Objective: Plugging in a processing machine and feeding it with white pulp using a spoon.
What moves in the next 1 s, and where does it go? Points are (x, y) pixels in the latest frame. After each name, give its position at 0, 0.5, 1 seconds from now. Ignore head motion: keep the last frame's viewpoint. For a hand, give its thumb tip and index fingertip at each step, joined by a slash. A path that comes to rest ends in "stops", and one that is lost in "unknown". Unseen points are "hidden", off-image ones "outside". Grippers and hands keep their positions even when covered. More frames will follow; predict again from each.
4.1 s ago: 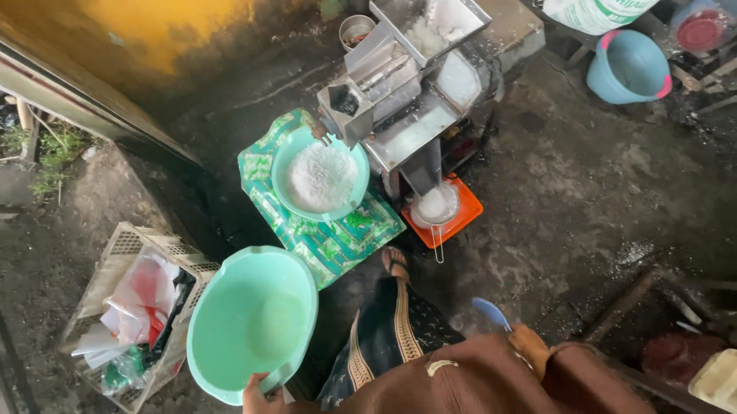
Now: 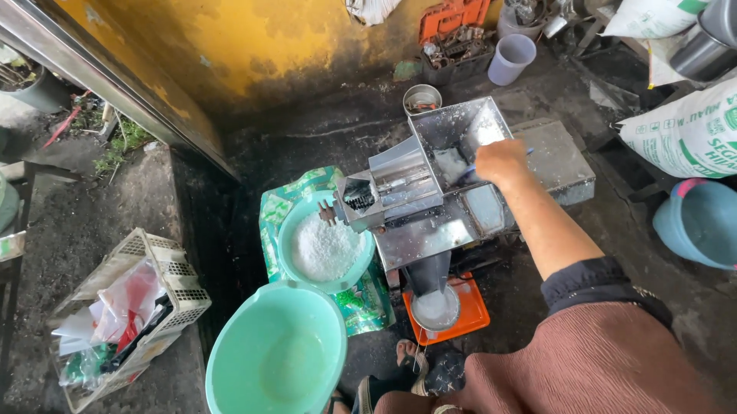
blue plastic spoon: (470, 170) (455, 156) (480, 129)
right hand: (486, 160)/(488, 169) (471, 163)/(469, 170) (504, 179)/(500, 138)

